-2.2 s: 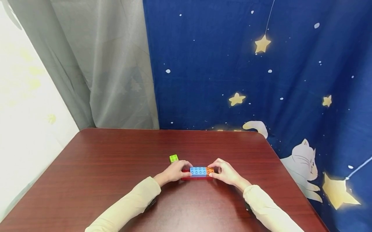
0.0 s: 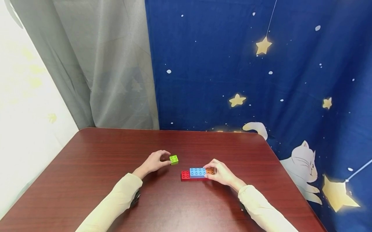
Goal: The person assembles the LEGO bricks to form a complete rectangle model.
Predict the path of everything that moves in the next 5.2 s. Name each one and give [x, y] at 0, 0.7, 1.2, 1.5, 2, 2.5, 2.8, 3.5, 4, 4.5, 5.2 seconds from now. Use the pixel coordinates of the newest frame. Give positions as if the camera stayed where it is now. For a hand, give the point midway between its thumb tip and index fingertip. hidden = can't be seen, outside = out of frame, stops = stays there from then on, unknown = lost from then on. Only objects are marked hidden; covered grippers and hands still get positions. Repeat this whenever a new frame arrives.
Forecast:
lime green square brick: [174, 159] [174, 159] [174, 159] [174, 160] [178, 165] [180, 166] [182, 169] [186, 171] stops
left hand: [167, 159] [171, 158] [172, 160] [172, 161] [176, 167] [178, 167] [181, 170] [184, 173] stops

